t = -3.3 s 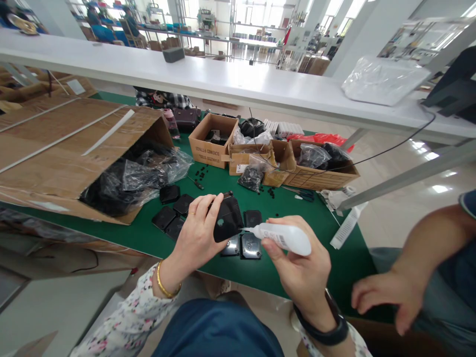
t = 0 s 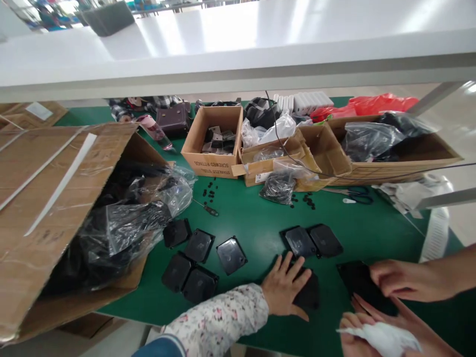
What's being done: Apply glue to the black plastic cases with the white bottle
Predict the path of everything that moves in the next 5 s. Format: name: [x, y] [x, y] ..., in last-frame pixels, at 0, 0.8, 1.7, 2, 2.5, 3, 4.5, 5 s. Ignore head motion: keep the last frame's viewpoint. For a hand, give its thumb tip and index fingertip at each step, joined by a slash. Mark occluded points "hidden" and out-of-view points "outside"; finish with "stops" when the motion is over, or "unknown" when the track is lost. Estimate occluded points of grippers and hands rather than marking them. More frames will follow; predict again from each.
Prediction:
white glue bottle: hidden [310, 315] [350, 334] [353, 342] outside outside outside outside
black plastic case: [231, 255] [241, 253] [254, 274] [255, 275] [253, 275] [250, 275] [256, 285] [256, 283]
left hand: [311, 322]/[309, 271] [240, 267]/[237, 236] [255, 292]/[253, 249] [256, 293]/[254, 251] [256, 295]/[252, 253] [253, 296]/[247, 254] [261, 319]/[253, 258] [258, 303]/[258, 258]

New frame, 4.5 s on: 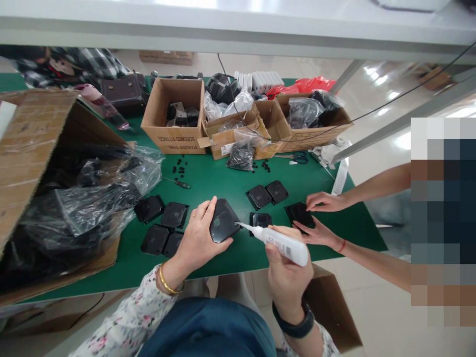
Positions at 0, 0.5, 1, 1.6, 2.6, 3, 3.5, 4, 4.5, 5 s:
white glue bottle: [283, 245] [296, 239] [327, 269] [316, 252] [283, 241] [282, 242] [276, 239] [277, 242] [271, 253] [266, 259]
black plastic case: [223, 220] [224, 223] [235, 200] stops
black plastic case: [174, 244] [174, 244] [179, 243] [185, 242] [222, 241] [219, 229] [209, 231] stops
left hand: [227, 237]/[217, 197] [226, 234]/[223, 201] [242, 210]/[236, 190] [175, 262]/[185, 238] [223, 248]/[222, 226] [222, 243]/[214, 209] [214, 242]/[203, 209] [214, 241]/[203, 207] [213, 242]/[199, 207] [212, 241]/[199, 207]
right hand: [267, 242]/[273, 232] [293, 241]/[292, 231] [337, 270]/[325, 263] [324, 252]/[317, 248] [295, 239]/[288, 235] [291, 238]/[285, 234] [277, 235]/[274, 229] [271, 241]/[271, 232] [252, 256]/[256, 240] [246, 261]/[249, 245]

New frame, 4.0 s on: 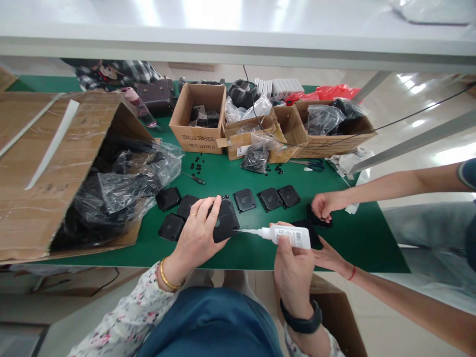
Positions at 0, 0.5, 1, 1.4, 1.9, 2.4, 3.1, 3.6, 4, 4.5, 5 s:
white glue bottle: [286, 236] [281, 239] [277, 242] [269, 256] [233, 287] [287, 266] [348, 263] [338, 262] [296, 242] [278, 247] [286, 260]
black plastic case: [225, 220] [223, 219] [222, 219] [224, 219] [219, 219] [223, 224] [250, 241] [275, 225] stops
black plastic case: [172, 227] [172, 227] [172, 227] [172, 227] [172, 227] [172, 227] [172, 227] [172, 227] [179, 235] [216, 232] [230, 235]
left hand: [227, 230]/[222, 197] [227, 229]/[219, 196] [226, 228]/[219, 195] [224, 228]/[219, 197] [226, 232]/[211, 196] [230, 240]/[214, 200] [254, 256]/[256, 224] [213, 235]/[209, 214] [176, 245]/[176, 222] [217, 244]/[209, 213] [246, 258]/[236, 213]
right hand: [281, 234]/[281, 227] [264, 239]/[269, 227] [259, 242]/[262, 229] [251, 253]/[254, 238] [231, 275]/[227, 267] [268, 262]/[275, 247] [346, 263]/[340, 256] [331, 251]/[328, 246] [301, 236]/[297, 234] [287, 239]/[280, 238] [296, 256]/[292, 257]

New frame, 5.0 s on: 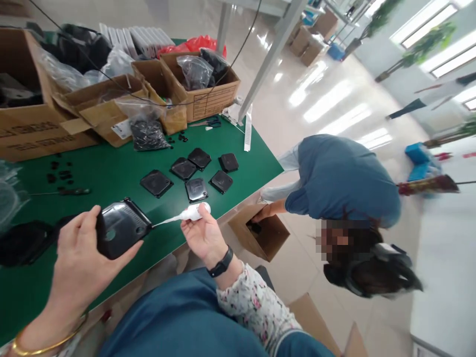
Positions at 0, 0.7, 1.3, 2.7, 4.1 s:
white glue bottle: [194, 212] [226, 207] [209, 206] [139, 224] [120, 274]
black plastic case: [121, 228] [148, 215] [127, 218] [96, 216] [101, 220]
left hand: [145, 237]/[98, 203] [156, 225]/[124, 189] [135, 228]/[91, 193] [109, 225]/[41, 189] [115, 238]/[62, 197]
right hand: [202, 204]/[196, 207] [233, 200]/[231, 200] [207, 203]/[210, 198] [115, 233]/[117, 214] [101, 273]/[106, 246]

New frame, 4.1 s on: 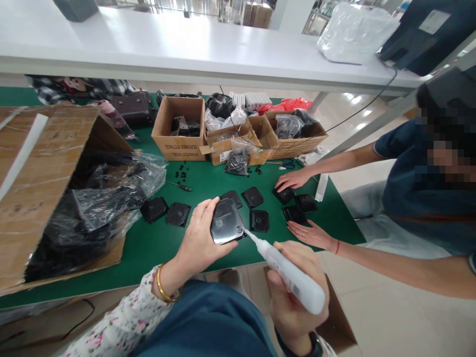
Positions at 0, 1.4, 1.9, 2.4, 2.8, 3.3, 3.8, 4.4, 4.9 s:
white glue bottle: [292, 277] [332, 253] [318, 253] [320, 260] [291, 250] [296, 250] [296, 249] [284, 250] [272, 253]
black plastic case: [225, 221] [245, 222] stops
black plastic case: [178, 214] hidden hidden [203, 226] [230, 225] [227, 229] [228, 226] [225, 220] [224, 218]
right hand: [271, 268]/[283, 253] [337, 248]/[331, 247] [338, 259]/[314, 247] [342, 262]/[329, 258] [303, 246]/[297, 243] [299, 246]/[296, 240] [293, 247]/[293, 239] [267, 248]/[273, 237] [253, 250]/[259, 237]

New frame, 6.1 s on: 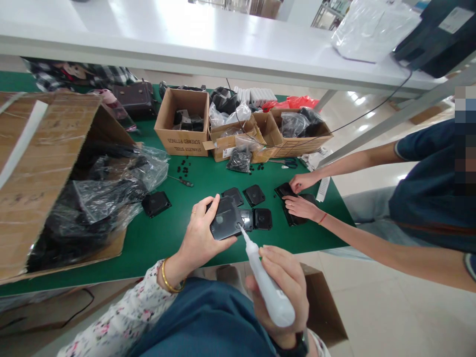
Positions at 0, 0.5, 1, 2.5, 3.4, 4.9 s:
white glue bottle: [269, 285] [283, 268] [322, 252] [272, 228] [278, 236] [236, 281]
black plastic case: [225, 218] [225, 219] [217, 200] [217, 195] stops
black plastic case: [155, 203] [155, 203] [155, 203] [214, 217] [218, 218] [214, 219]
left hand: [231, 235]/[221, 196] [231, 236]/[221, 196] [219, 213]/[212, 192] [213, 227]/[212, 195] [216, 230]/[217, 196] [217, 237]/[207, 197]
right hand: [249, 274]/[262, 263] [262, 262]/[273, 247] [313, 248]/[323, 243] [276, 224]/[274, 221] [269, 235]/[272, 226] [225, 270]/[228, 260]

